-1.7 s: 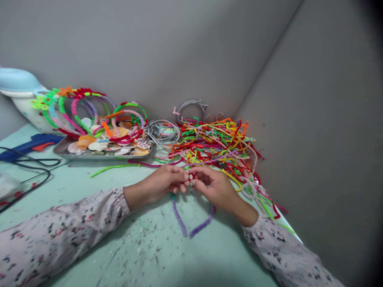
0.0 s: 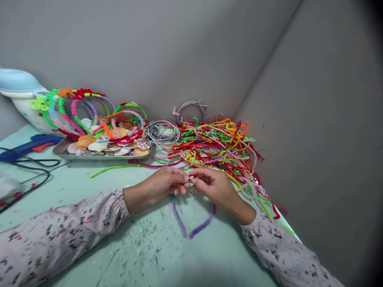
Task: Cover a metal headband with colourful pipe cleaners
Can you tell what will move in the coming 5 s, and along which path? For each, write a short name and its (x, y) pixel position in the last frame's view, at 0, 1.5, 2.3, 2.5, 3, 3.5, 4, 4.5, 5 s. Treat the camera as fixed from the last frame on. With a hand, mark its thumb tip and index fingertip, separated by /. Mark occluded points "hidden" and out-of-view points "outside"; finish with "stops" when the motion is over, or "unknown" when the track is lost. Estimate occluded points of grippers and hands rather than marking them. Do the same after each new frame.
purple, green and teal pipe-cleaner headband: (193, 207) (192, 207) (192, 199) (193, 199) stops
left hand: (191, 180)/(190, 184) (182, 181)/(180, 182) (190, 177)/(189, 173) (190, 178)/(190, 172) (194, 179)/(190, 170) (194, 180)/(191, 171) (195, 177)/(190, 175) stops
right hand: (196, 181)/(188, 175) (194, 177)/(189, 170) (198, 176)/(192, 167) (199, 176)/(190, 167) (200, 175)/(191, 166) (201, 176)/(190, 167) (197, 180)/(186, 170) stops

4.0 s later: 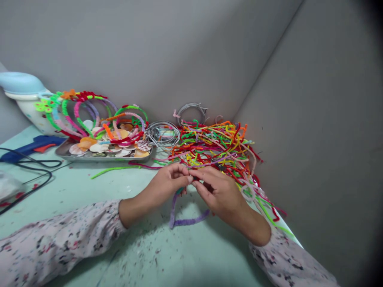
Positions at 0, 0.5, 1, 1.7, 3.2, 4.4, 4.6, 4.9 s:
left hand: (195, 179)/(189, 177) (192, 179)/(188, 176) (193, 179)/(190, 177) (192, 181)/(188, 175) (192, 184)/(190, 177) (191, 181)/(196, 173) (191, 180)/(196, 175) (190, 180)/(193, 177)

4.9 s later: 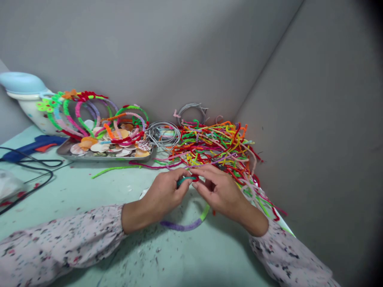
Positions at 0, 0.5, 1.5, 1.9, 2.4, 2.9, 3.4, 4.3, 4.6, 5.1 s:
left hand: (190, 181)/(193, 177) (188, 184)/(192, 179) (189, 179)/(193, 182) (191, 177)/(195, 178) (192, 178)/(193, 180) (191, 177)/(192, 180) (191, 179)/(191, 180) (189, 181)/(189, 184) stops
right hand: (196, 183)/(188, 171) (196, 181)/(189, 173) (197, 181)/(189, 174) (198, 180)/(190, 172) (197, 180)/(189, 173) (196, 182)/(187, 175) (195, 182)/(187, 176) (193, 185)/(187, 178) stops

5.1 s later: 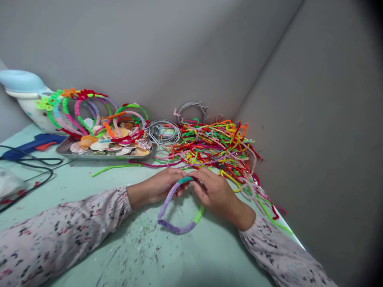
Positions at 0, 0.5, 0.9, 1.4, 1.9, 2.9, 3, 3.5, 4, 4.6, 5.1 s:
purple, green and teal pipe-cleaner headband: (181, 205) (183, 205) (179, 203) (179, 204) (176, 200) (176, 199) (176, 199) (181, 202) (210, 192) (184, 207) (183, 210)
left hand: (192, 178)/(190, 184) (194, 179)/(191, 182) (194, 180)/(188, 183) (190, 183)/(189, 184) (187, 180)/(186, 183) (188, 179)/(191, 179) (188, 180)/(191, 180) (187, 181)/(189, 180) (187, 189)/(191, 189) (195, 180)/(193, 186) (194, 184)/(191, 186)
right hand: (194, 184)/(187, 176) (195, 180)/(193, 180) (196, 181)/(193, 181) (196, 182)/(192, 182) (194, 181)/(191, 182) (194, 181)/(192, 181) (194, 181)/(193, 181) (195, 180)/(194, 185) (195, 186)/(197, 191) (198, 182)/(195, 184) (198, 186)/(193, 187)

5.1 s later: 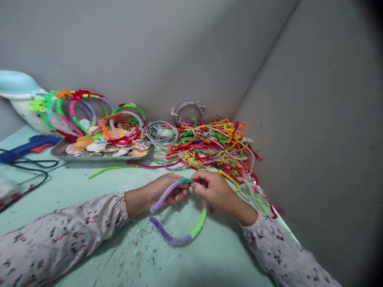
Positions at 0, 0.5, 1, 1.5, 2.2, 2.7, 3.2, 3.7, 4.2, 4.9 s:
purple, green and teal pipe-cleaner headband: (180, 210) (181, 211) (180, 213) (181, 216) (178, 210) (176, 203) (179, 209) stops
left hand: (191, 185)/(188, 187) (191, 186)/(188, 188) (190, 188)/(190, 193) (191, 187)/(188, 192) (188, 187)/(185, 190) (190, 185)/(190, 188) (191, 174)/(190, 192) (188, 180)/(185, 191) stops
right hand: (195, 186)/(190, 187) (195, 186)/(191, 187) (195, 189)/(191, 190) (195, 191)/(190, 192) (195, 187)/(192, 190) (196, 184)/(193, 186) (196, 190)/(192, 192) (192, 184)/(190, 189) (192, 187)/(186, 179) (193, 185)/(186, 180)

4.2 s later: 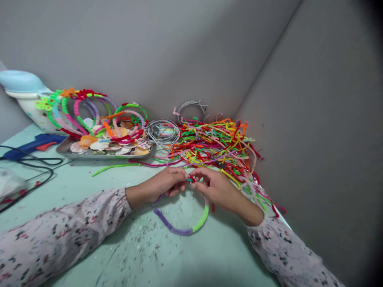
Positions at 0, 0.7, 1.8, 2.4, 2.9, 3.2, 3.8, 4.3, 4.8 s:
right hand: (194, 185)/(188, 177) (195, 183)/(188, 178) (192, 182)/(188, 179) (194, 179)/(188, 174) (195, 180)/(190, 179) (194, 179)/(192, 181) (195, 179)/(195, 181) (196, 178)/(194, 174) (196, 179)/(198, 183)

